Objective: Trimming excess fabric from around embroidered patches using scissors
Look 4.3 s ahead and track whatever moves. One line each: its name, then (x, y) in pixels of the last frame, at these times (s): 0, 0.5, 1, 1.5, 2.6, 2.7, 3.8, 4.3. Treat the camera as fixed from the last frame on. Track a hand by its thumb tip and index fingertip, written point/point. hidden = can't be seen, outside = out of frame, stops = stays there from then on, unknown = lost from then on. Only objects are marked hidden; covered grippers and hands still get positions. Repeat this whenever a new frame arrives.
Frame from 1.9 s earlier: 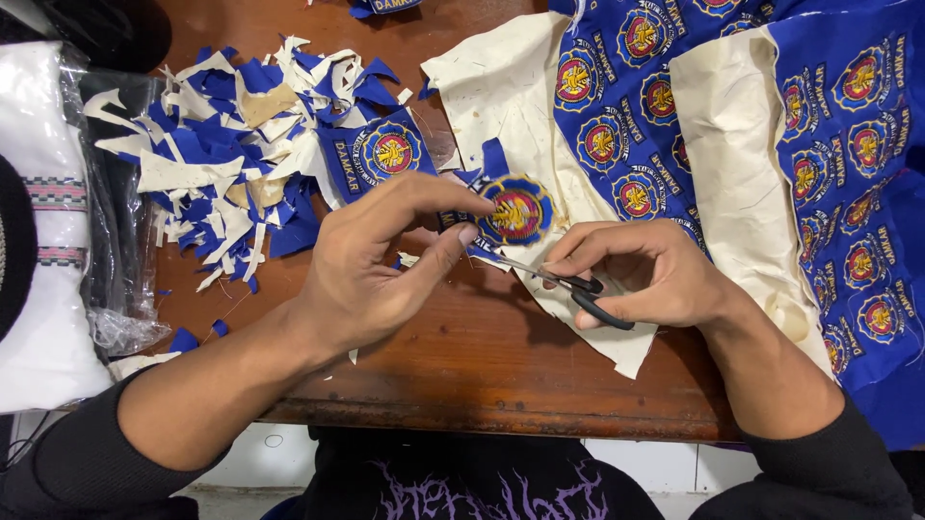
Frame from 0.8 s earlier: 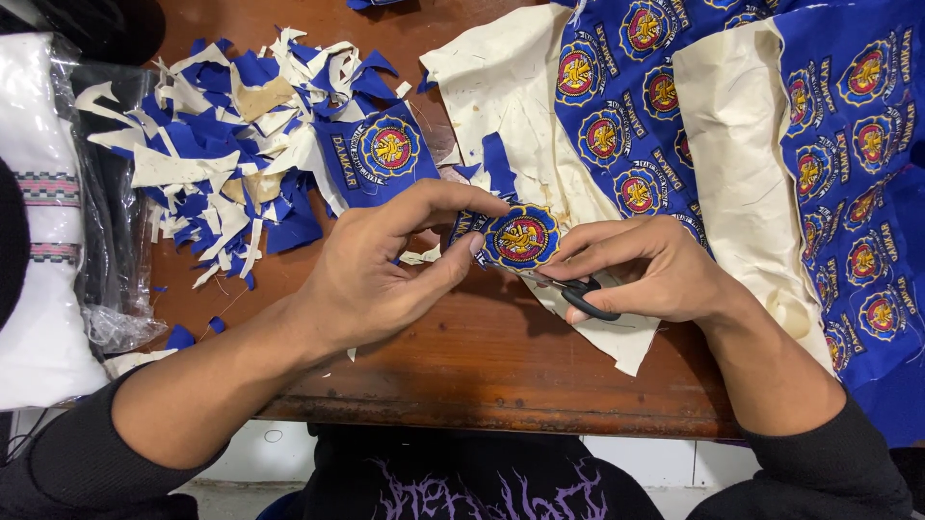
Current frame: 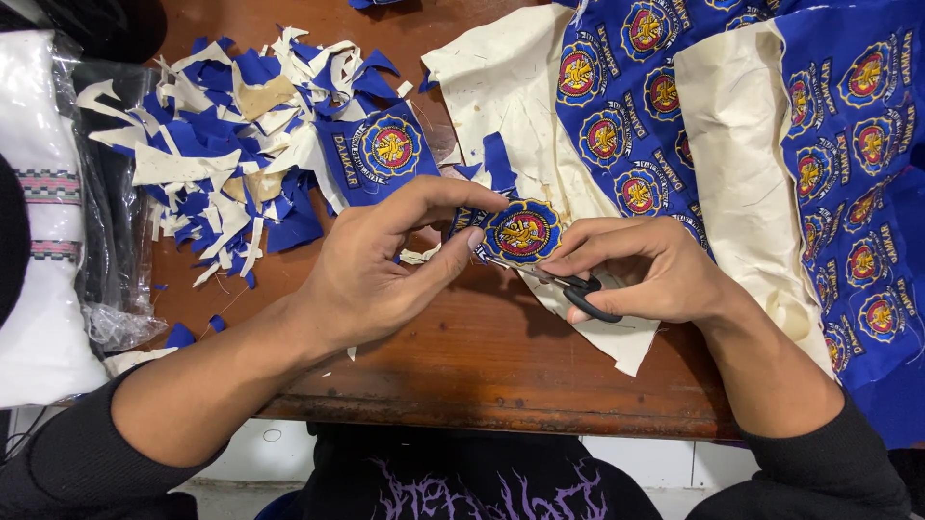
embroidered DAMKAR patch: (513, 233) (513, 231) (498, 202) (465, 173) (468, 205) (462, 208) (462, 243) (455, 238)
black-handled scissors: (559, 282) (556, 281) (557, 283) (568, 260) (579, 228) stops
left hand: (476, 236)/(492, 201) (475, 237)/(491, 198) (466, 214)/(470, 171) (448, 192)/(449, 125) (453, 196)/(452, 193) (455, 196)/(452, 191) (462, 206)/(462, 181) (454, 190)/(481, 199)
right hand: (575, 304)/(547, 268) (574, 302)/(548, 269) (573, 308)/(549, 278) (566, 297)/(552, 242) (575, 260)/(560, 224) (577, 263)/(561, 226) (573, 266)/(559, 228) (572, 259)/(565, 223)

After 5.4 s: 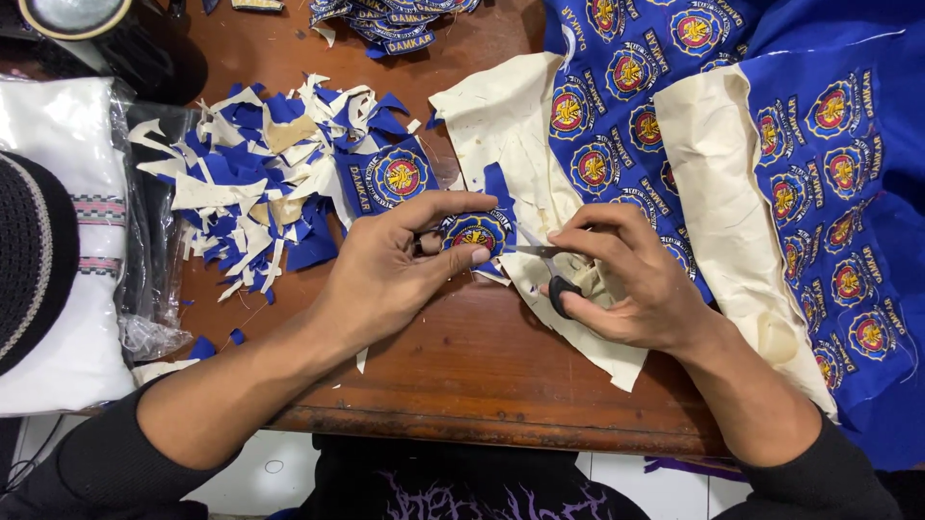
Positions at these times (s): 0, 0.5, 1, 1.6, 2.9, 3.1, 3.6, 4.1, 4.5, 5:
embroidered DAMKAR patch: (471, 235) (474, 242) (472, 241) (482, 243) (471, 254) (476, 252) (490, 250) (491, 253) (465, 243) (478, 239)
left hand: (478, 252)/(483, 204) (481, 260)/(488, 231) (474, 252)/(487, 222) (478, 258)/(498, 223) (464, 230)/(473, 202) (462, 226)/(463, 202) (437, 240)/(490, 236) (434, 252)/(490, 242) (475, 254)/(476, 224) (487, 243)/(497, 231)
right hand: (554, 287)/(551, 238) (553, 280)/(546, 247) (561, 263)/(540, 247) (558, 266)/(530, 251) (564, 259)/(544, 236) (574, 261)/(552, 241) (569, 261)/(552, 234) (571, 265)/(555, 243) (567, 269)/(561, 246) (562, 272)/(559, 243)

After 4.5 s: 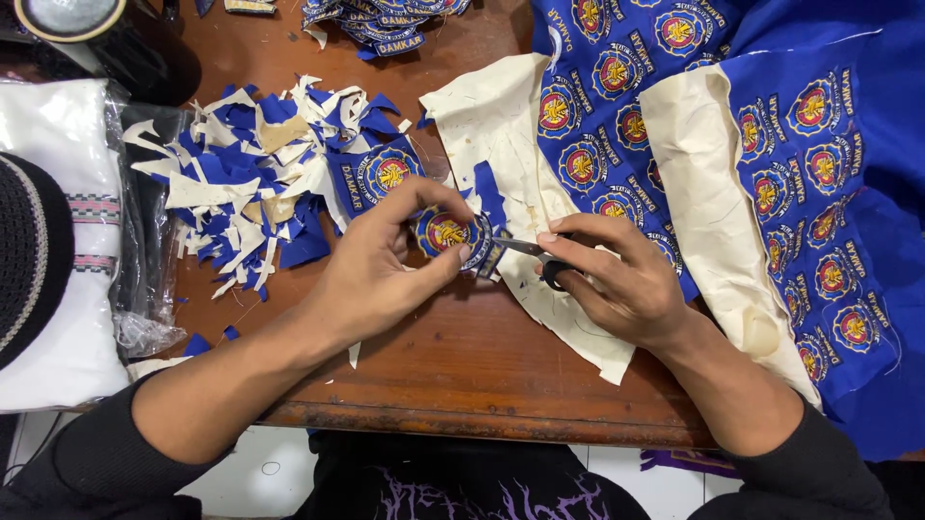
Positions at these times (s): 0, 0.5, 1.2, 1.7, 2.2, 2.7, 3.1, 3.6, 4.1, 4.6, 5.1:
embroidered DAMKAR patch: (454, 237) (466, 233) (457, 270) (468, 268) (474, 277) (469, 269) (463, 260) (465, 266) (468, 274) stops
black-handled scissors: (543, 253) (546, 252) (567, 295) (565, 296) (548, 273) (557, 256) (538, 268) (537, 274) (536, 284) stops
left hand: (464, 248)/(465, 219) (475, 236)/(484, 225) (463, 238)/(485, 225) (488, 280)/(473, 207) (488, 271)/(485, 255) (483, 253)/(476, 237) (467, 238)/(472, 225) (468, 243)/(475, 235) (473, 250)/(483, 240) stops
right hand: (555, 262)/(548, 240) (550, 265)/(545, 236) (553, 324)/(535, 264) (567, 328)/(525, 275) (560, 308)/(519, 269) (541, 294)/(543, 227) (527, 300)/(519, 243) (525, 307)/(512, 256) (533, 323)/(521, 262) (526, 316)/(514, 259) (532, 319)/(513, 267)

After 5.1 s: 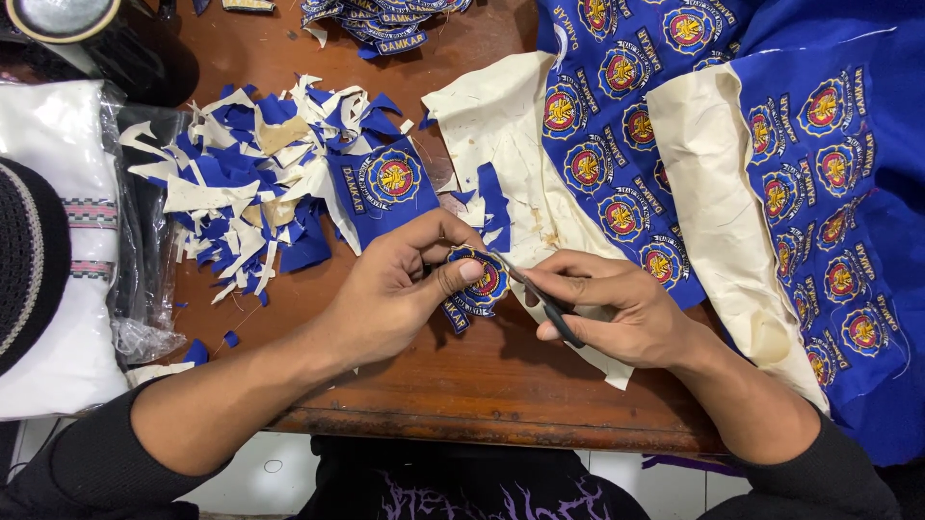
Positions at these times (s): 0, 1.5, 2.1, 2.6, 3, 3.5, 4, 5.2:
left hand: (481, 262)/(491, 248) (491, 279)/(501, 274) (492, 278)/(502, 276) (491, 277)/(500, 270) (487, 268)/(500, 256) (493, 264)/(486, 246) (489, 262)/(496, 248) (488, 272)/(501, 263)
right hand: (537, 326)/(519, 274) (529, 329)/(513, 276) (528, 330)/(512, 277) (537, 311)/(529, 261) (537, 300)/(529, 250) (533, 325)/(524, 263) (533, 317)/(524, 255) (533, 317)/(514, 266)

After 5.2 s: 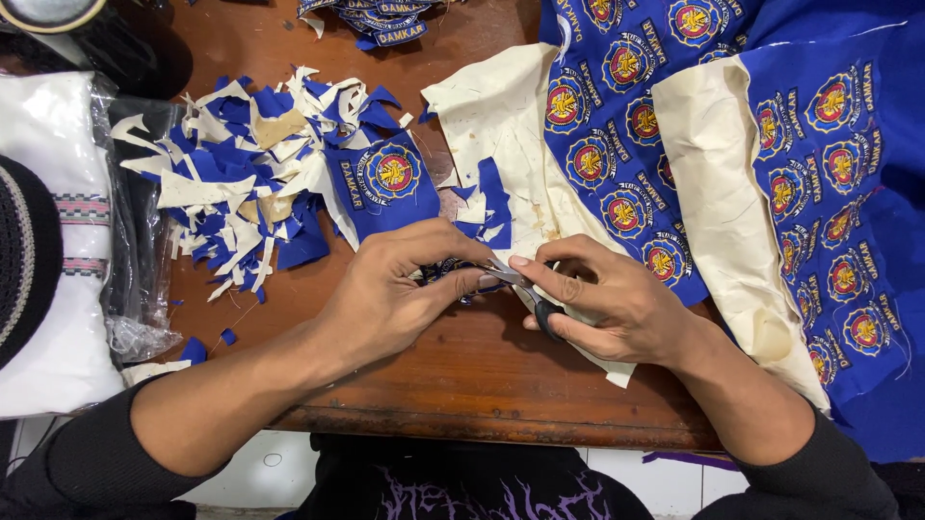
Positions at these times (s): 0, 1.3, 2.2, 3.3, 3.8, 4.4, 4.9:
embroidered DAMKAR patch: (465, 276) (459, 247) (469, 205) (484, 240) (454, 244) (456, 252) (461, 268)
black-handled scissors: (532, 295) (541, 265) (539, 265) (550, 252) (550, 250) (557, 293) (552, 302)
left hand: (488, 270)/(502, 261) (471, 249)/(480, 218) (443, 221)/(439, 212) (468, 252)/(480, 239) (459, 231)/(451, 225) (452, 228)/(456, 227) (458, 245)/(464, 252)
right hand: (533, 315)/(514, 264) (543, 281)/(528, 236) (539, 282)/(522, 238) (557, 264)/(541, 221) (554, 265)/(541, 222) (544, 319)/(529, 286) (541, 348)/(533, 310)

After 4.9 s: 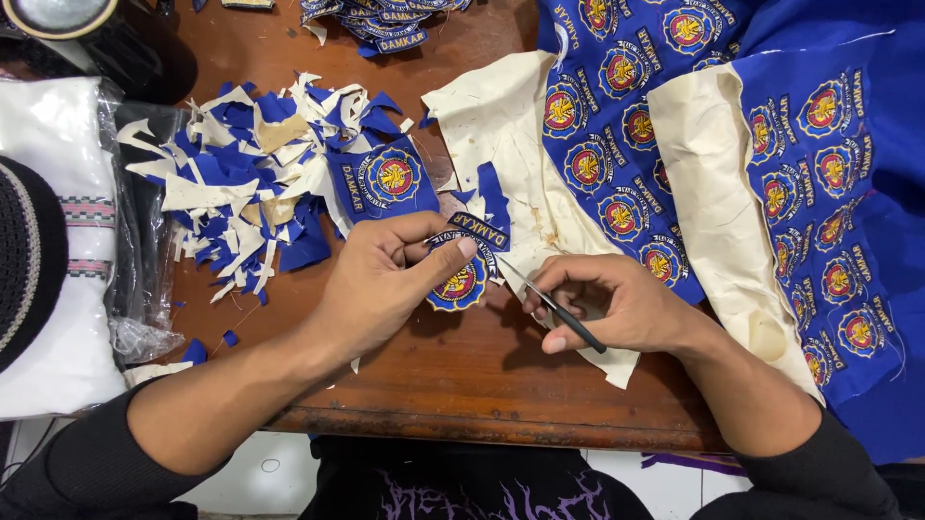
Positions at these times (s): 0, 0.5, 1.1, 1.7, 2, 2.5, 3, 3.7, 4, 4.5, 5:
left hand: (458, 246)/(465, 253) (469, 253)/(476, 260) (469, 258)/(477, 262) (468, 259)/(475, 266) (467, 258)/(474, 266) (471, 253)/(477, 262) (478, 262)/(485, 271) (478, 261)/(485, 270) (479, 262)/(489, 271) (479, 256)/(489, 266) (477, 258)/(492, 262)
right hand: (540, 348)/(532, 311) (544, 353)/(534, 319) (543, 348)/(529, 315) (547, 352)/(533, 321) stops

